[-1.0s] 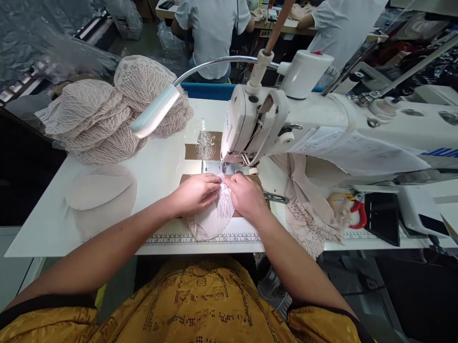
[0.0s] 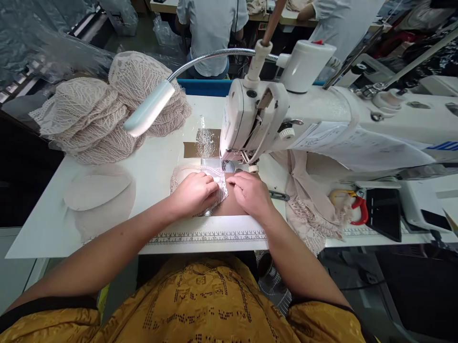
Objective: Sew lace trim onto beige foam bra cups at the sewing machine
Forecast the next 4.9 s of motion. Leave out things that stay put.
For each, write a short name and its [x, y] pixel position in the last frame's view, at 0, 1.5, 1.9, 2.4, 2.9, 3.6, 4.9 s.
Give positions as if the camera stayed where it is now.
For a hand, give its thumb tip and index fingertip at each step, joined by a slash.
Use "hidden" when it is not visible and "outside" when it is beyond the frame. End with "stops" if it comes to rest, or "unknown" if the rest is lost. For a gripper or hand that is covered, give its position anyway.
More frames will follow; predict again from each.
beige foam bra cup with lace: [199, 183] [196, 183] [196, 181] [198, 183] [195, 170] [194, 156] [203, 192]
left hand: [218, 193]/[216, 191] [217, 201]/[225, 196] [216, 196]/[223, 194] [211, 189]/[221, 182] [211, 176]/[222, 169] [212, 175]/[223, 172] [217, 180]/[221, 177]
right hand: [239, 184]/[226, 183] [235, 209]/[222, 204] [236, 203]/[225, 198] [236, 201]/[226, 199] [235, 188]/[223, 187] [233, 183]/[221, 174] [236, 180]/[225, 175]

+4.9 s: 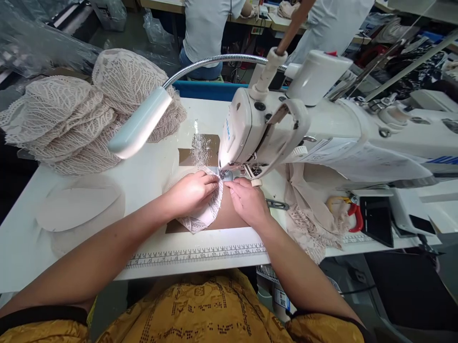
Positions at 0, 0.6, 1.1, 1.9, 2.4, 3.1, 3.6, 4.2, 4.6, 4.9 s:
beige foam bra cup with lace: [200, 203] [199, 201] [197, 191] [195, 170] [196, 166] [194, 173] stops
left hand: [215, 190]/[219, 186] [212, 192]/[221, 183] [214, 190]/[222, 183] [216, 189]/[222, 181] [210, 185]/[216, 173] [215, 215]/[219, 220] [213, 194]/[221, 188] [213, 196]/[218, 185] [213, 198]/[208, 198] [213, 199]/[207, 199]
right hand: [235, 190]/[223, 184] [230, 191]/[220, 184] [229, 190]/[220, 182] [229, 191]/[221, 185] [228, 190]/[219, 182] [227, 195]/[217, 190] [231, 194]/[219, 190] [233, 191]/[220, 183] [229, 198]/[220, 194] [227, 203]/[215, 200]

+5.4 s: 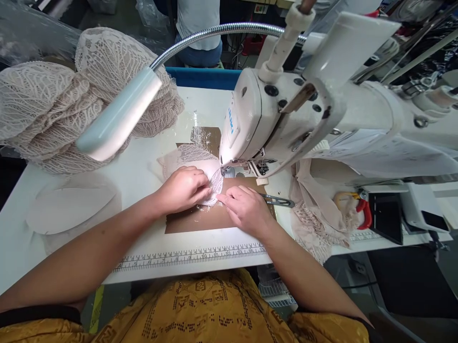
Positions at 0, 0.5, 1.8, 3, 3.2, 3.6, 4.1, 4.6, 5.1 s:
beige foam bra cup with lace: [193, 165] [187, 166] [186, 162] [187, 162] [187, 158] [182, 151] [171, 152] stops
beige foam bra cup with lace: [74, 210] [74, 210] [74, 210] [74, 210] [74, 210] [74, 210] [74, 210] [91, 243] [210, 220]
left hand: [212, 189]/[204, 192] [215, 192]/[221, 188] [216, 184]/[221, 173] [214, 197]/[222, 186] [213, 192]/[221, 181] [209, 180]/[214, 168] [188, 179]/[191, 158] [72, 229]/[61, 232] [204, 200]/[209, 176]
right hand: [228, 201]/[217, 197] [227, 201]/[219, 199] [235, 190]/[222, 182] [232, 188]/[222, 180] [234, 187]/[222, 179] [232, 187]/[222, 180] [231, 188]/[223, 181] [231, 190]/[223, 181] [229, 201]/[225, 205]

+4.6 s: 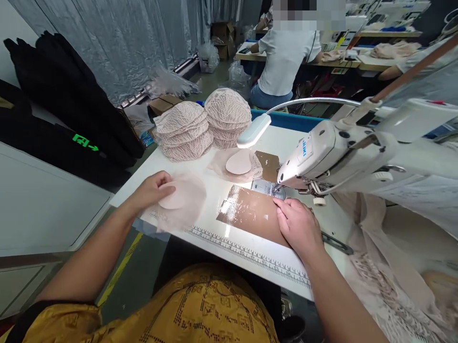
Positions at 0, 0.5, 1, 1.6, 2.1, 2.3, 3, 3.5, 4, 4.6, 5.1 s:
beige foam bra cup with lace: [176, 201] [256, 224] [255, 223] [249, 214] [246, 204] [246, 202] [245, 198] [245, 198] [248, 197] [251, 193] [252, 189]
left hand: [176, 186]/[168, 186] [259, 203]/[266, 187] [266, 213]/[272, 204] [263, 208]/[275, 191] [260, 200]/[271, 198] [265, 208]/[270, 202] [268, 207]/[275, 202] [266, 207]/[274, 201] [264, 203]/[274, 198] [269, 199]/[276, 194] [264, 201]/[273, 193]
right hand: [281, 208]/[274, 199] [281, 212]/[273, 216] [276, 211]/[272, 204] [274, 206]/[273, 200] [288, 208]/[276, 199] [284, 211]/[270, 204] [287, 208]/[275, 198] [284, 208]/[272, 201] [283, 206]/[272, 199] [285, 207]/[273, 202] [286, 208]/[274, 196]

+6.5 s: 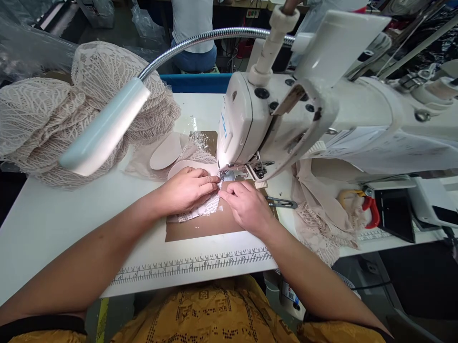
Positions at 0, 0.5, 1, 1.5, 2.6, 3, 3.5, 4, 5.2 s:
beige foam bra cup with lace: [193, 187] [195, 188] [195, 186] [194, 181] [192, 171] [191, 171] [194, 192] [193, 188] [189, 181]
left hand: [212, 194]/[219, 188] [214, 201]/[221, 184] [213, 198]/[219, 179] [213, 199]/[221, 185] [211, 187]/[220, 180] [208, 187]/[217, 176] [218, 206]/[217, 196] [210, 204]/[205, 210] [216, 203]/[220, 189]
right hand: [233, 197]/[219, 195] [233, 193]/[221, 190] [236, 203]/[222, 203] [234, 205]/[224, 205] [234, 193]/[221, 185] [235, 192]/[222, 184] [240, 194]/[228, 186] [237, 198]/[226, 194] [227, 204]/[224, 206]

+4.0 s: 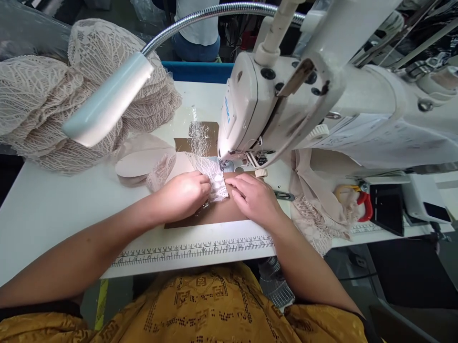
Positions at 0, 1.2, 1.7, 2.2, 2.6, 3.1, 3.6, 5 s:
beige foam bra cup with lace: [193, 177] [189, 170] [188, 163] [188, 157] [184, 154] [197, 210] [198, 214] [202, 189]
black metal thread snips: [283, 195] [283, 195] [283, 195] [283, 195] [283, 195] [264, 194] [267, 187] [226, 191]
left hand: [209, 193]/[204, 199] [215, 193]/[219, 179] [211, 181]/[216, 173] [206, 174]/[215, 166] [208, 178]/[210, 161] [201, 235]/[213, 236] [199, 189]/[201, 162] [205, 188]/[220, 175]
right hand: [237, 189]/[225, 184] [226, 194]/[223, 196] [226, 191]/[221, 185] [224, 188]/[220, 180] [226, 190]/[220, 177] [280, 203]/[268, 194] [277, 194]/[264, 181] [233, 189]/[221, 179]

